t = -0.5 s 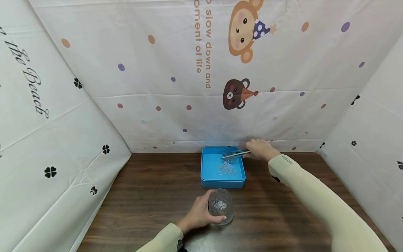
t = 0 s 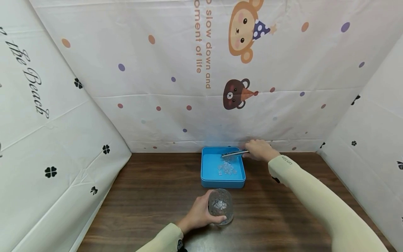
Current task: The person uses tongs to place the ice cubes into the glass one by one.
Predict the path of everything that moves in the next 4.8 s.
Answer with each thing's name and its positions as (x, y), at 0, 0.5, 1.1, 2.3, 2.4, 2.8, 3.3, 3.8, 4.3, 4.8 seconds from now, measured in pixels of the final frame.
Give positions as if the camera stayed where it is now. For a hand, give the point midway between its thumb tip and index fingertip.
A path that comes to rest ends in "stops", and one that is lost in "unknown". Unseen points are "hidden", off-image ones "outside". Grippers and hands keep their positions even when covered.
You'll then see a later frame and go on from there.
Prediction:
metal tongs: (236, 153) (236, 154) (236, 153) (239, 150) (240, 150) (243, 152) (241, 157) (238, 175) (237, 183) (238, 185)
clear ice cube: hidden hidden hidden (226, 155) (227, 155) (230, 158) (226, 164) (221, 183) (220, 193) hidden
right hand: (246, 155) (245, 155) (244, 153) (251, 155) (252, 155) (256, 158) (256, 164) (256, 180) (254, 189) (251, 190)

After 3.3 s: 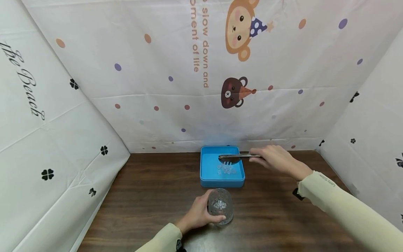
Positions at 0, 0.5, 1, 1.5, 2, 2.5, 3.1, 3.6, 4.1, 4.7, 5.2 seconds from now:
metal tongs: (240, 156) (237, 174) (236, 183) (237, 184) (238, 183) (238, 177) (237, 163) (235, 155) stops
clear ice cube: (225, 163) (220, 183) (219, 192) hidden hidden hidden hidden hidden hidden hidden hidden
right hand: (255, 162) (255, 179) (254, 188) (250, 189) (250, 186) (249, 180) (246, 164) (243, 156) (243, 152) (243, 151) (246, 158)

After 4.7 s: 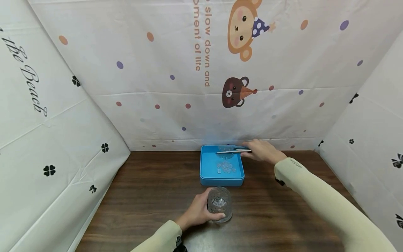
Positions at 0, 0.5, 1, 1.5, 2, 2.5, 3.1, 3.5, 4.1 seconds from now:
clear ice cube: hidden hidden hidden hidden hidden (225, 161) (225, 154) (227, 152) (228, 154)
right hand: (243, 151) (246, 158) (245, 160) (245, 160) (245, 158) (243, 156) (246, 152) (251, 153) (254, 154)

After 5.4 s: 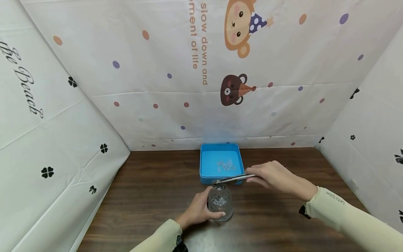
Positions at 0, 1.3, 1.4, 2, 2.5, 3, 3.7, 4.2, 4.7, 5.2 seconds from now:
metal tongs: (235, 178) (235, 171) (234, 167) (231, 152) (229, 145) (227, 147) (225, 153) (224, 155) (225, 154) (228, 148)
right hand: (251, 183) (246, 172) (246, 169) (239, 153) (236, 145) (235, 148) (233, 154) (233, 155) (232, 155) (239, 152)

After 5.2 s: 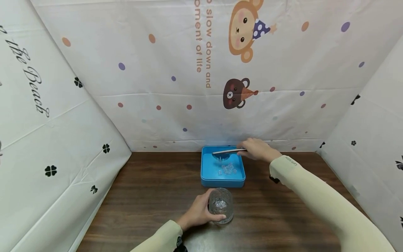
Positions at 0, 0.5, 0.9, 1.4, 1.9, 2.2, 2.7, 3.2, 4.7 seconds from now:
metal tongs: (230, 151) (234, 148) (237, 149) (237, 150) (237, 153) (236, 157) (236, 171) (237, 181) (238, 168)
clear ice cube: (220, 159) (222, 154) (225, 154) (225, 155) (223, 159) (222, 163) (219, 180) (220, 190) hidden
right hand: (240, 155) (244, 153) (247, 153) (248, 155) (249, 158) (249, 163) (250, 177) (252, 187) (249, 170)

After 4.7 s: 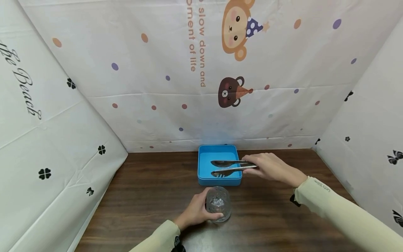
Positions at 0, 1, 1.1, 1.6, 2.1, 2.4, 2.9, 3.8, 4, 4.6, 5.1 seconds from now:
metal tongs: (234, 166) (236, 149) (236, 149) (232, 151) (229, 155) (228, 155) (228, 155) (228, 155) (228, 154) (232, 150) (235, 152)
right hand: (245, 168) (245, 151) (245, 152) (241, 152) (238, 156) (237, 156) (237, 157) (237, 158) (238, 156) (245, 156) (249, 158)

